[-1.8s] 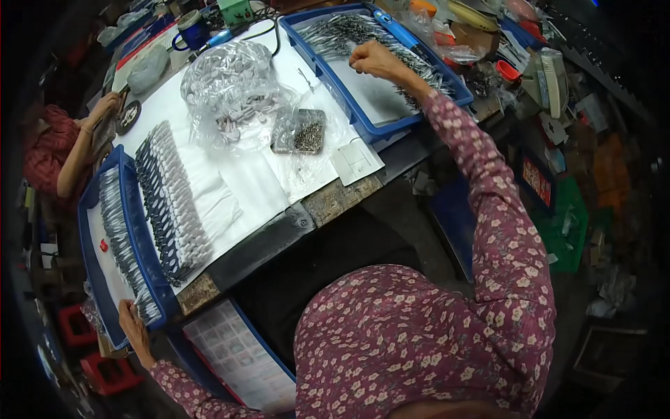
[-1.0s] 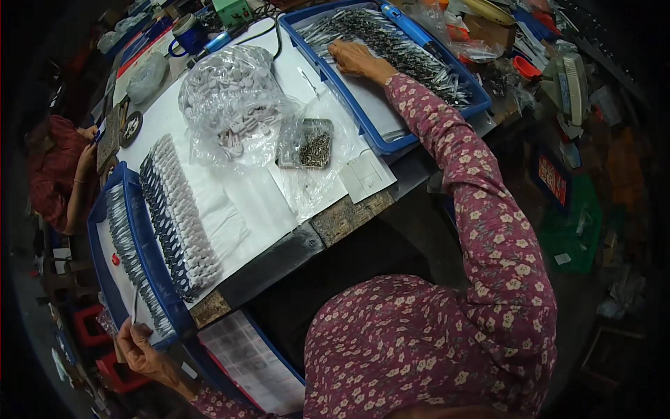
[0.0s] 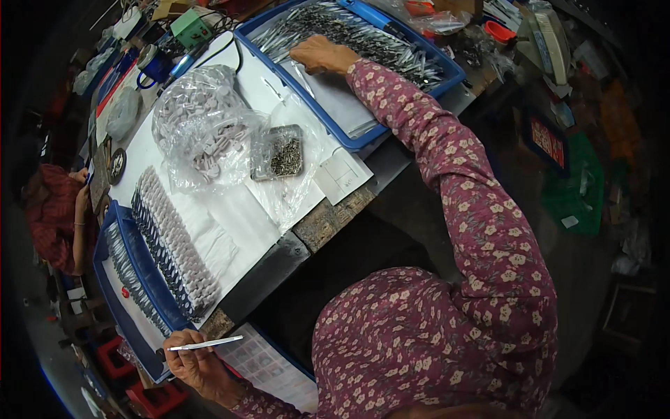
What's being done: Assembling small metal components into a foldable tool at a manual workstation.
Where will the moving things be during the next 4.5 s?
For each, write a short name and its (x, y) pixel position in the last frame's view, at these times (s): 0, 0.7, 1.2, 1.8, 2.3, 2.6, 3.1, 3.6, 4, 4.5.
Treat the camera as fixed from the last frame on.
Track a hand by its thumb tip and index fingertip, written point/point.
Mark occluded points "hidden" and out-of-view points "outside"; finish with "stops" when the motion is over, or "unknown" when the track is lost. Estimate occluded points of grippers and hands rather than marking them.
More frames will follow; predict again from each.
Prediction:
plain metal compass leg: (205, 344) (217, 336) (223, 273) (253, 302) (268, 300) (271, 298) (276, 293) (278, 297) (277, 308) (259, 267)
metal compass leg with clamp: (299, 71) (324, 65) (269, 193) (278, 278) (279, 290) (281, 291) (283, 288) (285, 292) (284, 303) (263, 260)
left hand: (180, 349)/(184, 343) (193, 334)/(197, 327) (226, 286)/(227, 275) (237, 287)/(238, 282) (247, 280)/(250, 277) (246, 278)/(250, 274) (250, 277)/(254, 276) (254, 277)/(257, 277) (261, 284)/(265, 284) (263, 271)/(267, 268)
right hand: (303, 64)/(296, 58) (310, 47)/(311, 43) (248, 184)/(236, 181) (254, 276)/(246, 265) (260, 283)/(244, 266) (264, 288)/(246, 265) (267, 282)/(251, 259) (265, 286)/(249, 264) (262, 278)/(256, 276) (261, 264)/(258, 260)

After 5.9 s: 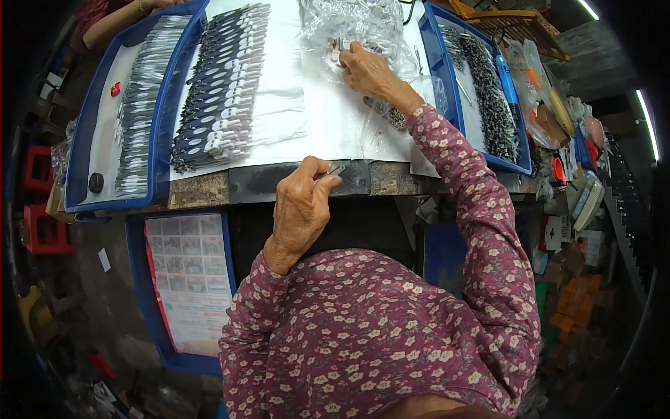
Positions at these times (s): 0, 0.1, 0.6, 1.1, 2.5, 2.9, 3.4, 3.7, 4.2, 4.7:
plain metal compass leg: (329, 173) (328, 173) (326, 173) (324, 172) (313, 166) (318, 171) (323, 181) (319, 194) (325, 219) hidden
metal compass leg with clamp: (335, 173) (334, 172) (332, 170) (330, 170) (322, 161) (326, 166) hidden hidden hidden hidden
white plastic compass head: hidden hidden (358, 63) (360, 66) (343, 139) (347, 153) (341, 174) (337, 187) (337, 216) (340, 226)
left hand: (332, 176)/(327, 171) (330, 175)/(324, 171) (329, 176)/(323, 171) (327, 175)/(321, 171) (321, 167)/(315, 164) (326, 171)/(321, 169) (326, 182)/(323, 180) (325, 196)/(321, 192) (333, 221)/(327, 213) (331, 229)/(331, 223)
right hand: (347, 71)/(349, 64) (347, 69)/(349, 61) (359, 67)/(360, 61) (357, 69)/(360, 63) (354, 135)/(343, 132) (358, 149)/(345, 146) (354, 165)/(342, 162) (348, 187)/(339, 180) (346, 225)/(344, 212) (345, 232)/(343, 221)

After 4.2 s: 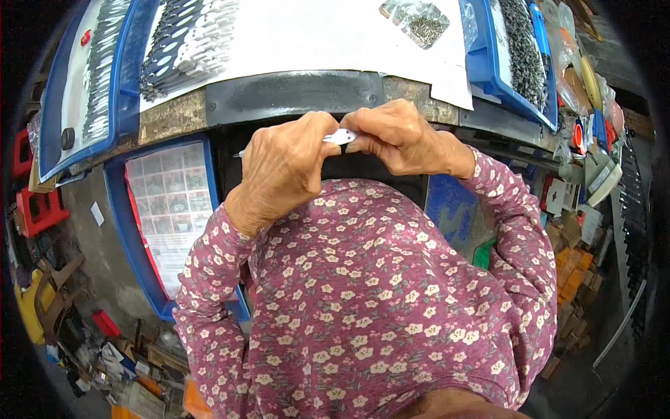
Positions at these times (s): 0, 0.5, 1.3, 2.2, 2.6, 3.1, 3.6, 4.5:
plain metal compass leg: (325, 139) hidden hidden (336, 127) (338, 115) (332, 112) (325, 107) hidden
white plastic compass head: (341, 137) (343, 150) (347, 153) (351, 121) (354, 110) (351, 107) (353, 96) (355, 66)
left hand: (336, 143)/(328, 132) (332, 153)/(333, 146) (334, 158)/(334, 151) (339, 131)/(339, 119) (343, 119)/(340, 110) (342, 114)/(337, 111) (342, 105)/(341, 102) (353, 75)/(348, 70)
right hand: (352, 148)/(349, 132) (350, 157)/(348, 144) (355, 160)/(353, 149) (372, 123)/(362, 107) (432, 35)/(432, 29) (417, 34)/(417, 29) (427, 30)/(427, 27) (373, 68)/(373, 71)

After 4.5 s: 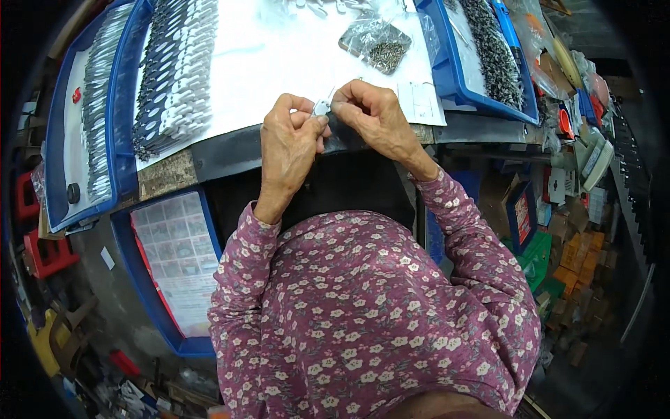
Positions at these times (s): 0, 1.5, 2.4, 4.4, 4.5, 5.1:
white plastic compass head: (321, 108) (326, 111) (319, 108) (323, 115) (322, 115) (321, 122)
left hand: (321, 117)/(316, 112) (327, 118)/(321, 114) (323, 117)/(315, 114) (320, 119)/(315, 128) stops
right hand: (337, 107)/(339, 110) (384, 53)/(384, 51) (333, 105)/(333, 102) (329, 105)/(320, 108) stops

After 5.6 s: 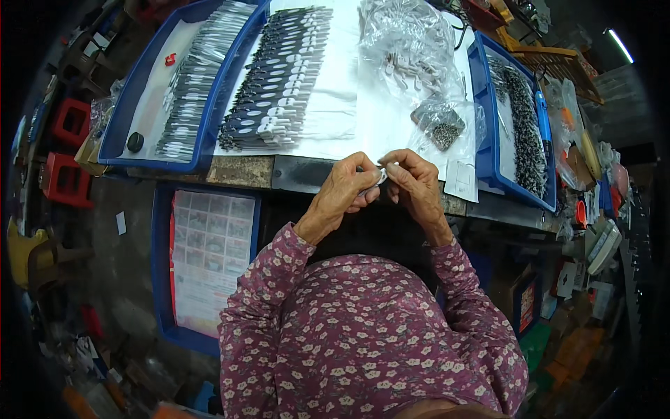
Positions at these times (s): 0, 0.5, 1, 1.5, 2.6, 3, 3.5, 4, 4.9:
white plastic compass head: (382, 174) (366, 88) (349, 25) hidden hidden hidden hidden hidden hidden
left hand: (379, 171)/(373, 180) (364, 155)/(363, 145) (351, 162)/(358, 142) (361, 165)/(363, 144) (306, 155)/(308, 142) (170, 118)/(172, 108) (176, 119)/(173, 106) (156, 126)/(155, 120) (154, 124)/(153, 117)
right hand: (393, 167)/(384, 164) (379, 158)/(372, 145) (360, 27)/(365, 25) (318, 13)/(318, 10) (360, 42)/(358, 39) (391, 106)/(388, 100) (408, 151)/(404, 146) (461, 144)/(460, 137) (493, 119)/(494, 116)

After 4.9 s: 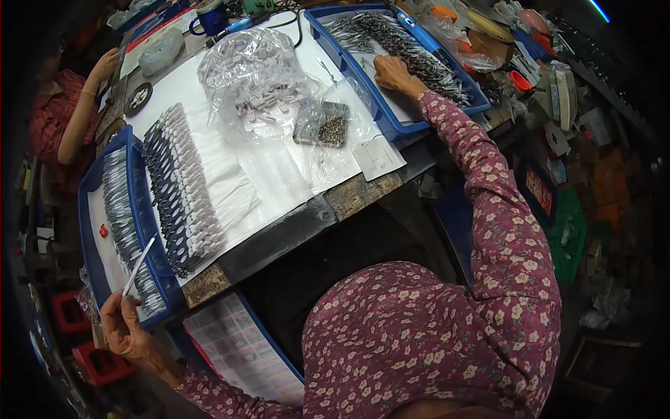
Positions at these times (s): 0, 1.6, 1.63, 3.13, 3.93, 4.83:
plain metal compass leg: (138, 267) (288, 233) (291, 237) (306, 241) (292, 235) (281, 180)
metal compass leg with clamp: (375, 68) (289, 242) (291, 243) (301, 248) (287, 237) (269, 169)
left hand: (124, 299)/(120, 294) (272, 215)/(276, 215) (274, 215)/(278, 216) (284, 211)/(286, 215) (292, 215)/(295, 214) (281, 186)/(282, 187)
right hand: (379, 72)/(379, 69) (289, 235)/(269, 199) (290, 236)/(269, 199) (292, 229)/(276, 201) (296, 210)/(290, 207) (275, 111)/(273, 107)

